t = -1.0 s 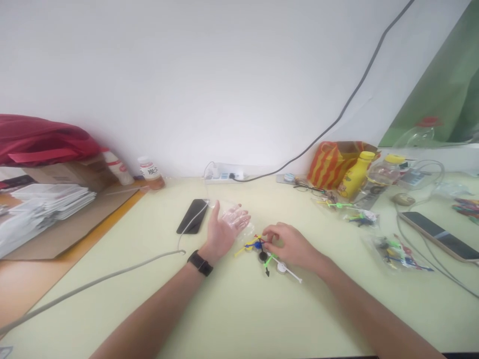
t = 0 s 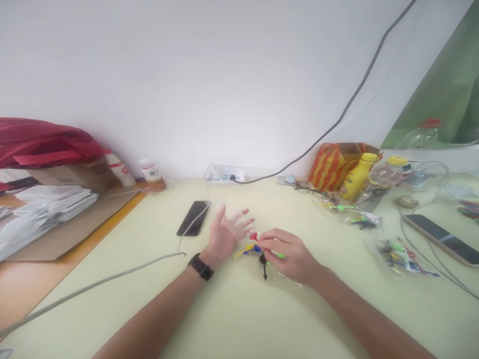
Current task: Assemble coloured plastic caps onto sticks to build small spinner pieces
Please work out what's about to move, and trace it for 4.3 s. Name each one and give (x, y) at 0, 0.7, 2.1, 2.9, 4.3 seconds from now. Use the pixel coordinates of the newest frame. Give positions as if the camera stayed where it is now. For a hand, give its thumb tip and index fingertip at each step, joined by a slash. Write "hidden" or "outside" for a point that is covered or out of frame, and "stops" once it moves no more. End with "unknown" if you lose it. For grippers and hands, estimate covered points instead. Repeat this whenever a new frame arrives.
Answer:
clear plastic bag: (239, 225) (246, 229) (242, 219) (241, 220) (251, 224)
red spinner arrow: (254, 236) (249, 230) (242, 216) (243, 217) (250, 219)
yellow spinner arrow: (248, 248) (248, 248) (248, 248) (251, 261) (262, 222)
left hand: (229, 206)/(239, 206) (233, 207)/(245, 209) (226, 203)/(235, 212) (223, 204)/(237, 209) (238, 209)/(247, 210)
right hand: (268, 248)/(256, 251) (261, 242)/(251, 232) (270, 244)/(270, 252) (255, 259)/(254, 264) (278, 225)/(275, 227)

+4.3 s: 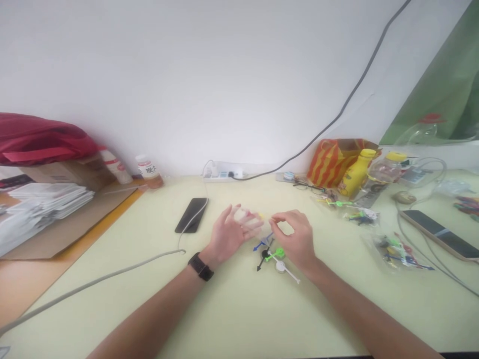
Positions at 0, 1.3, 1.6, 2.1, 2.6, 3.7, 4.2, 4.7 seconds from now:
red spinner arrow: (248, 215) (247, 214) (246, 211) (251, 235) (236, 220) hidden hidden hidden
yellow spinner arrow: (260, 218) (254, 214) (256, 211) (255, 226) (235, 216) (243, 223) (247, 226) (248, 228)
blue spinner arrow: (264, 241) (264, 241) (264, 241) (264, 241) (264, 241) (260, 179) (254, 193) (261, 205)
left hand: (236, 205)/(245, 206) (231, 203)/(242, 207) (227, 201)/(240, 206) (252, 222)/(262, 228) (237, 205)/(245, 207) (259, 233)/(257, 222) (260, 237)/(260, 225) (261, 240)/(262, 227)
right hand: (276, 221)/(273, 223) (275, 218)/(269, 217) (274, 215)/(272, 217) (273, 192)/(269, 191) (268, 232)/(269, 232) (270, 167)/(272, 164) (263, 188)/(260, 190) (267, 199)/(262, 204)

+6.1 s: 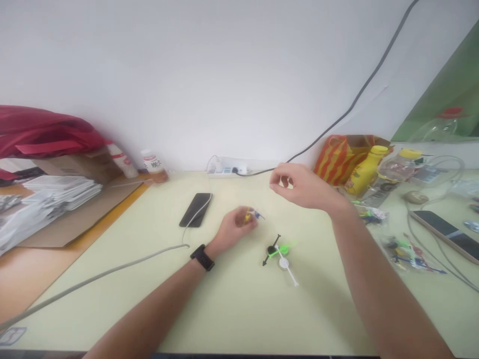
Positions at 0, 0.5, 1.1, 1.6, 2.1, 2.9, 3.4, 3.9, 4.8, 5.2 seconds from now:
blue spinner arrow: (257, 214) (254, 216) (258, 217) (260, 218) (262, 219) (262, 219) (257, 219) (254, 221) (260, 225) (260, 224)
black spinner arrow: (271, 249) (271, 251) (266, 205) (263, 193) (252, 207) (250, 216) (245, 212) hidden hidden hidden
green spinner arrow: (284, 249) (284, 249) (284, 249) (284, 249) (284, 249) (284, 249) (284, 250) (278, 230) (262, 196) (263, 219)
left hand: (259, 225)/(256, 214) (257, 224)/(253, 211) (258, 225)/(256, 213) (260, 226)/(258, 213) (261, 225)/(258, 220) (259, 224)/(257, 212) (255, 217)/(253, 208) (251, 210)/(252, 208) (263, 234)/(258, 213) (261, 232)/(258, 215)
right hand: (276, 189)/(275, 193) (282, 245)/(275, 242) (281, 205)/(279, 204) (275, 190)/(271, 193) (260, 203)/(251, 209) (262, 196)/(252, 198) (279, 258)/(273, 251) (271, 234)/(271, 234) (269, 191)/(262, 190) (270, 194)/(267, 195)

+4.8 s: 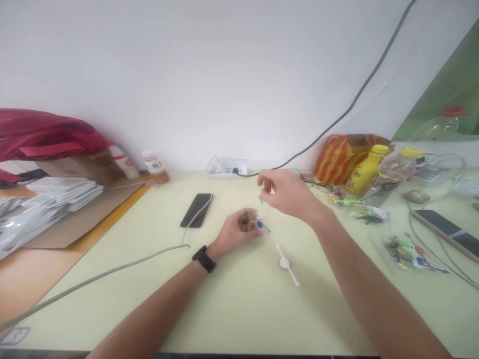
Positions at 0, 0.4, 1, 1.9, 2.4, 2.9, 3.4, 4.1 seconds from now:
clear plastic bag: (254, 221) (256, 220) (252, 217) (256, 219) (253, 222) (257, 218) (257, 230) (260, 228)
blue spinner arrow: (260, 224) (260, 223) (255, 219) (258, 222) (259, 224) (259, 222) (261, 238) (263, 240)
green spinner arrow: (262, 195) (263, 218) (258, 213) (262, 215) (262, 215) (262, 215) (264, 232) (269, 232)
white spinner arrow: (284, 262) (284, 262) (285, 263) (256, 208) (255, 216) (256, 214) (259, 226) (263, 229)
left hand: (263, 234)/(258, 213) (261, 231)/(258, 215) (259, 225)/(254, 215) (259, 231)/(256, 220) (260, 231)/(251, 228) (259, 221)/(259, 214) (260, 217)/(263, 214) (258, 213)/(258, 214)
right hand: (268, 191)/(261, 189) (270, 194)/(267, 195) (279, 251)/(275, 250) (266, 200)/(258, 205) (266, 208)/(261, 212) (265, 176)/(268, 181) (263, 214)/(263, 214) (266, 217)/(268, 223)

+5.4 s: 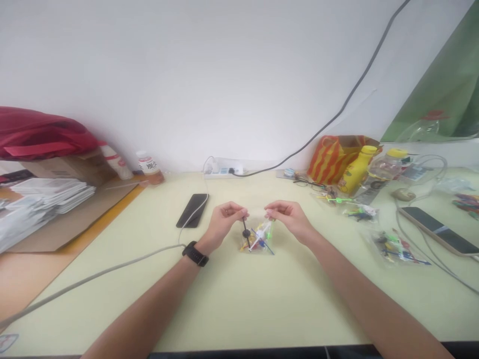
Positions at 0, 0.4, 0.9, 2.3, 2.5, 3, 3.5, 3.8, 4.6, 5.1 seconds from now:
left hand: (247, 211)/(245, 212) (244, 211)/(245, 209) (247, 210)/(245, 207) (248, 213)/(247, 210) (247, 213)/(246, 212) (247, 214)/(247, 208) (247, 213)/(248, 213) (249, 216)/(247, 215) (256, 220)/(254, 223) (252, 217)/(249, 225)
right hand: (267, 211)/(264, 210) (269, 212)/(264, 208) (267, 210)/(265, 208) (265, 212)/(264, 208) (267, 210)/(265, 209) (267, 213)/(264, 208) (266, 213)/(266, 213) (268, 214)/(265, 215) (261, 219)/(265, 225) (266, 218)/(272, 225)

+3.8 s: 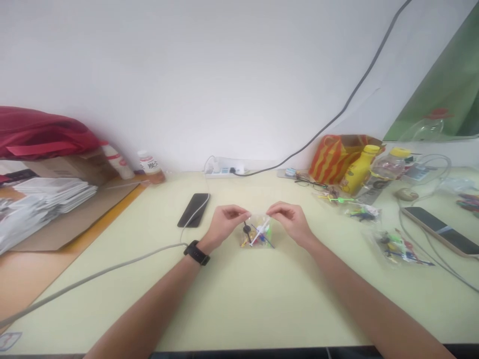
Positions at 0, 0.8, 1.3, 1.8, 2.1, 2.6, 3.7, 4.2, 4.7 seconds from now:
clear plastic bag: (257, 231) (258, 237) (260, 235) (256, 237) (257, 239) (270, 238) (340, 226) (354, 227) (354, 227)
yellow spinner arrow: (249, 238) (251, 243) (254, 241) (249, 243) (249, 245) (262, 247) hidden hidden hidden
blue spinner arrow: (263, 238) (264, 242) (266, 242) (262, 243) (264, 245) (277, 245) hidden hidden hidden
black spinner arrow: (247, 228) (248, 234) (250, 234) (246, 234) (247, 237) (259, 235) hidden (343, 222) (343, 222)
green spinner arrow: (267, 229) (271, 235) (272, 234) (268, 235) (269, 238) (282, 237) hidden hidden hidden
white spinner arrow: (260, 229) (262, 234) (264, 234) (260, 235) (261, 237) (274, 235) hidden hidden hidden
left hand: (250, 216)/(249, 215) (257, 220)/(255, 223) (253, 217)/(250, 225) (255, 219)/(254, 222) (256, 221)/(255, 225) (251, 214)/(247, 221) (252, 226)/(250, 232) (256, 233)/(256, 217) (262, 254)/(259, 213)
right hand: (269, 214)/(266, 215) (263, 219)/(267, 225) (268, 218)/(274, 225) (266, 221)/(270, 224) (265, 222)/(267, 225) (271, 220)/(272, 224) (311, 222)/(305, 221) (267, 227)/(266, 214) (257, 249)/(253, 218)

